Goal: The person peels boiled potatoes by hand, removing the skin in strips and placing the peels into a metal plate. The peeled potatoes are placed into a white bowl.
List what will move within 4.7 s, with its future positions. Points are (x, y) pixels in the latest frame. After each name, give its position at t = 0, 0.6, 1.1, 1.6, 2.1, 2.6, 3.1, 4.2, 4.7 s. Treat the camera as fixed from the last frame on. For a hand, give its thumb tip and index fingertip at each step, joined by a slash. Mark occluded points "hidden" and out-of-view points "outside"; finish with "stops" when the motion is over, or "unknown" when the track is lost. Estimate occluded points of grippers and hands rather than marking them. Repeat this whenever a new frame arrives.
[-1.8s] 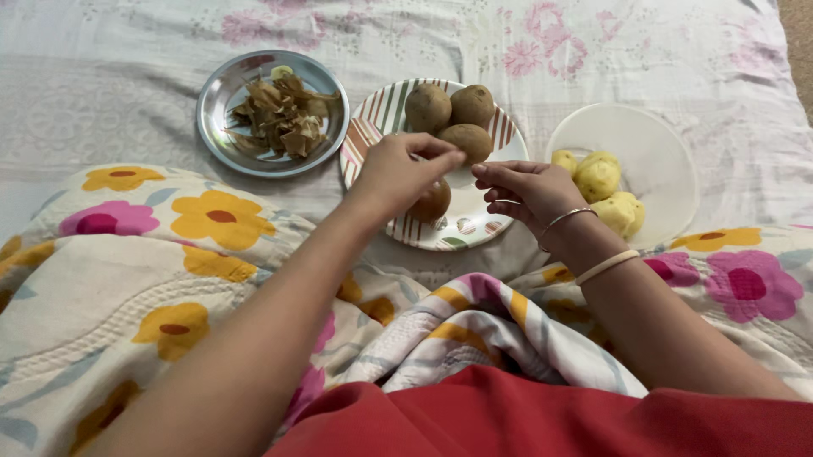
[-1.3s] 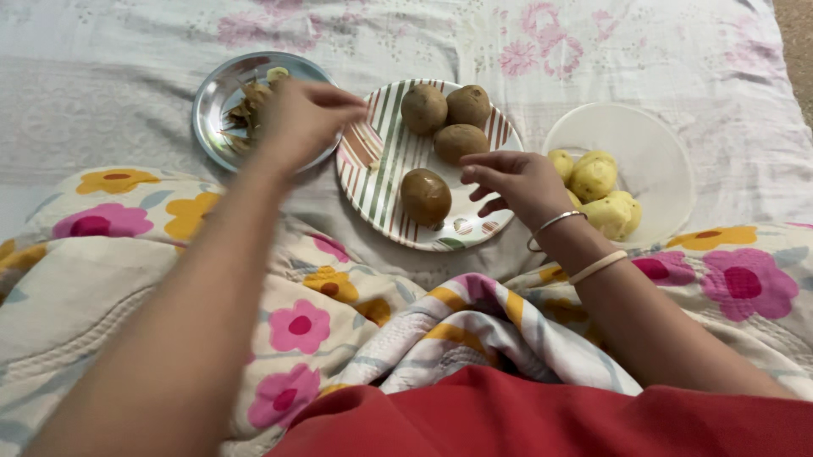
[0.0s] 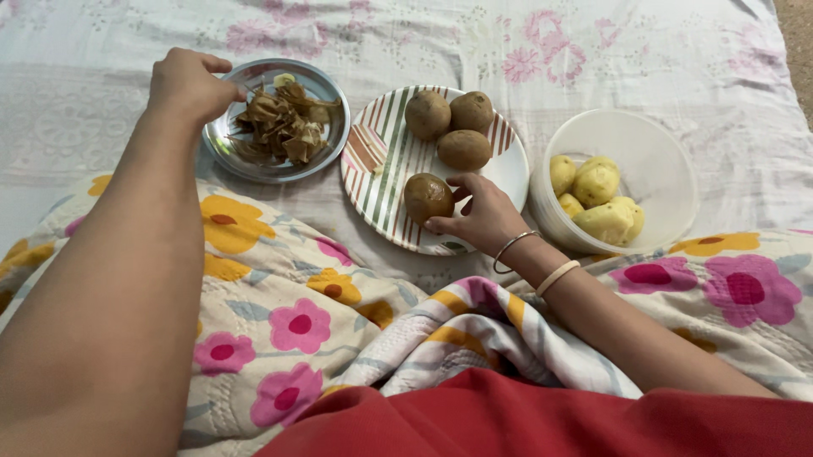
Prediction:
boiled potato: (429, 199) (429, 199) (439, 193) (434, 156) (437, 153) (441, 158) (434, 156) (438, 154) (420, 145)
left hand: (243, 98)/(227, 68) (254, 75)/(237, 35) (432, 166)/(412, 174) (419, 137)/(437, 154) (435, 161)/(445, 148) (441, 169)/(440, 147) (421, 135)/(443, 151) (405, 137)/(440, 153) (393, 127)/(428, 147)
right hand: (431, 226)/(450, 184) (426, 224)/(453, 178) (440, 198)/(456, 196) (473, 166)/(475, 154) (478, 156)/(479, 155) (478, 161)/(481, 165) (475, 151)/(472, 153) (531, 128)/(524, 133) (553, 120)/(543, 127)

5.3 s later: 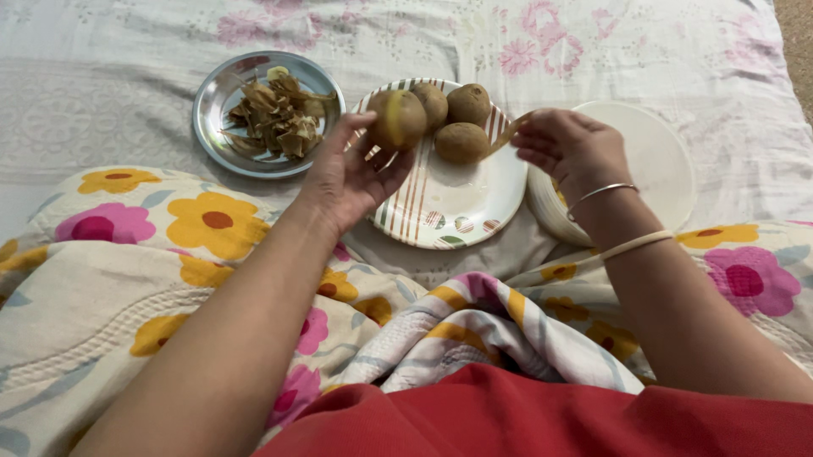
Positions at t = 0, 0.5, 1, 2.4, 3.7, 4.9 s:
boiled potato: (396, 119) (428, 146) (429, 144) (430, 137) (429, 139) (414, 145)
bunch of thin brown potato peel strips: (503, 137) (478, 151) (452, 166) (466, 136) (466, 138) (531, 108)
left hand: (370, 116)/(390, 125) (422, 153)/(424, 136) (424, 156)/(412, 135) (416, 144)/(432, 137) (414, 124)/(439, 136) (395, 140)/(414, 136)
right hand: (544, 109)/(532, 118) (465, 149)/(472, 141) (465, 152)/(473, 145) (474, 128)/(475, 131) (492, 125)/(480, 136) (564, 103)/(553, 110)

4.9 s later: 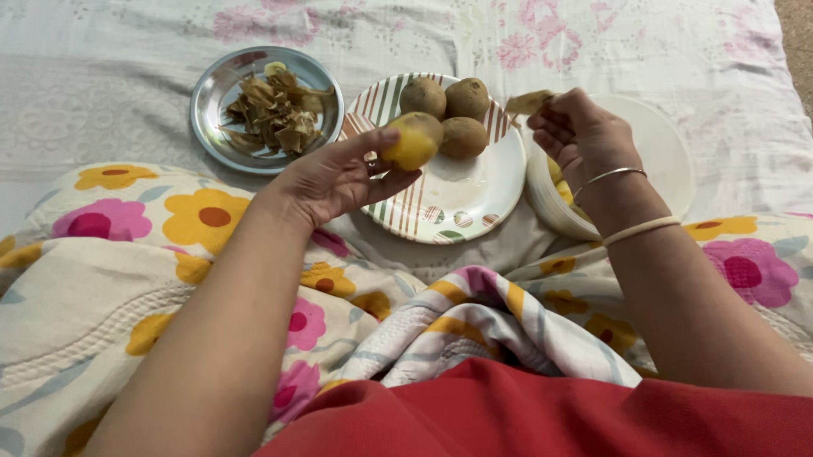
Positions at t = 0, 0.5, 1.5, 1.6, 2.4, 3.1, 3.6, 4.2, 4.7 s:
boiled potato: (410, 141) (424, 166) (432, 158) (431, 152) (428, 167) (432, 163) (428, 158) (426, 170) (425, 171)
bunch of thin brown potato peel strips: (528, 104) (450, 148) (469, 150) (472, 150) (431, 140) (478, 141) (490, 133) (452, 145) (453, 146)
left hand: (391, 136)/(410, 132) (423, 168)/(429, 154) (426, 168)/(432, 149) (421, 160)/(433, 144) (433, 176)/(420, 150) (433, 178)/(425, 145) (430, 174)/(423, 140) (430, 186)/(420, 151) (429, 188)/(419, 153)
right hand: (561, 99)/(551, 105) (457, 151)/(464, 148) (479, 141)/(482, 144) (492, 139)/(493, 145) (448, 153)/(457, 146) (500, 129)/(503, 136) (506, 118)/(510, 123) (457, 156)/(462, 151) (456, 160)/(462, 160)

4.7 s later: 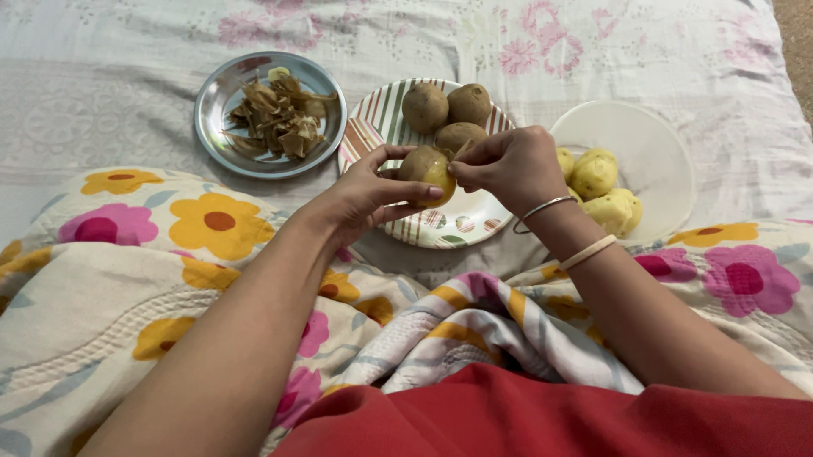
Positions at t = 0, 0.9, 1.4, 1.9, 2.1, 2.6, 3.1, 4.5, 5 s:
boiled potato: (427, 176) (430, 173) (429, 175) (431, 177) (434, 175) (436, 160) (419, 195) (409, 197) (409, 197)
bunch of thin brown potato peel strips: (455, 151) (450, 148) (446, 145) (449, 149) (456, 152) (474, 146) (478, 145) hidden hidden
left hand: (431, 193)/(421, 158) (433, 191)/(424, 155) (438, 199)/(425, 153) (440, 200)/(427, 155) (437, 197)/(428, 157) (427, 170)/(436, 146) (434, 210)/(414, 171) (383, 131)/(382, 126) (272, 86)/(281, 73)
right hand: (458, 165)/(463, 165) (463, 165)/(466, 159) (462, 173)/(463, 165) (459, 176)/(465, 169) (462, 168)/(472, 169) (498, 136)/(489, 148) (516, 131)/(502, 140) (456, 153)/(447, 140) (473, 164)/(464, 158)

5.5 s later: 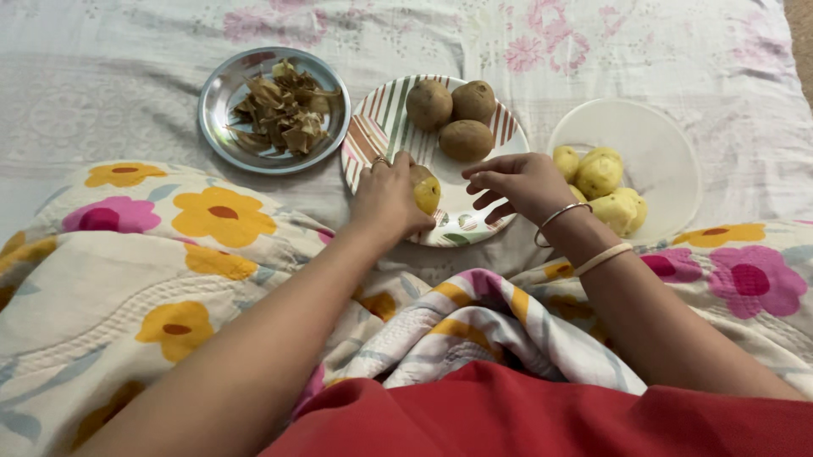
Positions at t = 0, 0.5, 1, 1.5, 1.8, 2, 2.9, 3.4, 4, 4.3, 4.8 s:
boiled potato: (418, 192) (428, 196) (453, 166) (453, 155) (452, 159) (447, 165) (450, 179) (447, 163) (443, 174) stops
long brown potato peel strip: hidden hidden hidden hidden hidden hidden hidden (507, 131) (475, 158) stops
left hand: (434, 225)/(403, 164) (442, 218)/(416, 166) (449, 167)/(450, 153) (444, 151)/(454, 139) (442, 152)/(446, 145) (443, 158)/(450, 162) (454, 164)/(451, 177) (431, 152)/(444, 164) (434, 162)/(444, 173) stops
right hand: (476, 176)/(467, 175) (476, 182)/(462, 185) (490, 165)/(468, 174) (498, 154)/(481, 160) (493, 155)/(477, 159) (486, 158)/(474, 155) (473, 150)/(479, 142) (523, 126)/(522, 131) (483, 156)/(484, 149) (482, 163)/(484, 154) (482, 163)/(486, 154)

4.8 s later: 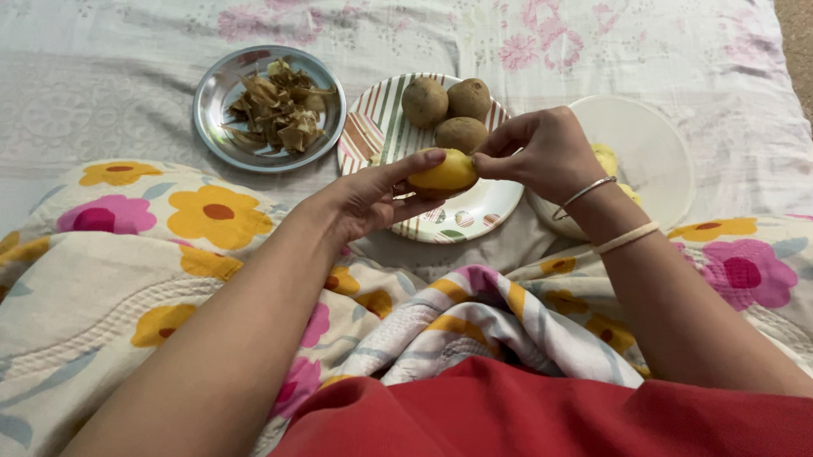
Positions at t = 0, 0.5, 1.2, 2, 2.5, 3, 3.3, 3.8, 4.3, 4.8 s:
boiled potato: (442, 173) (451, 158) (440, 142) (433, 156) (409, 146) (412, 158) (412, 159) (423, 150) (425, 155) (434, 157)
long brown potato peel strip: (476, 159) (492, 144) (506, 127) (518, 125) (522, 122) (543, 106) (473, 154) (450, 174) (454, 174) (470, 162)
left hand: (434, 158)/(439, 172) (430, 149)/(445, 155) (408, 114)/(452, 148) (408, 131)/(440, 162) (384, 131)/(418, 158) (389, 132)/(404, 160) (417, 145)/(413, 154) (418, 139)/(422, 151) (422, 142)/(430, 150) (419, 135)/(441, 156)
right hand: (478, 161)/(482, 152) (514, 131)/(503, 142) (550, 113)/(543, 121) (572, 99)/(566, 115) (580, 98)/(577, 113) (599, 77)/(596, 94) (523, 133)/(505, 142) (463, 149)/(463, 151) (464, 153)/(466, 157) (493, 140)/(490, 148)

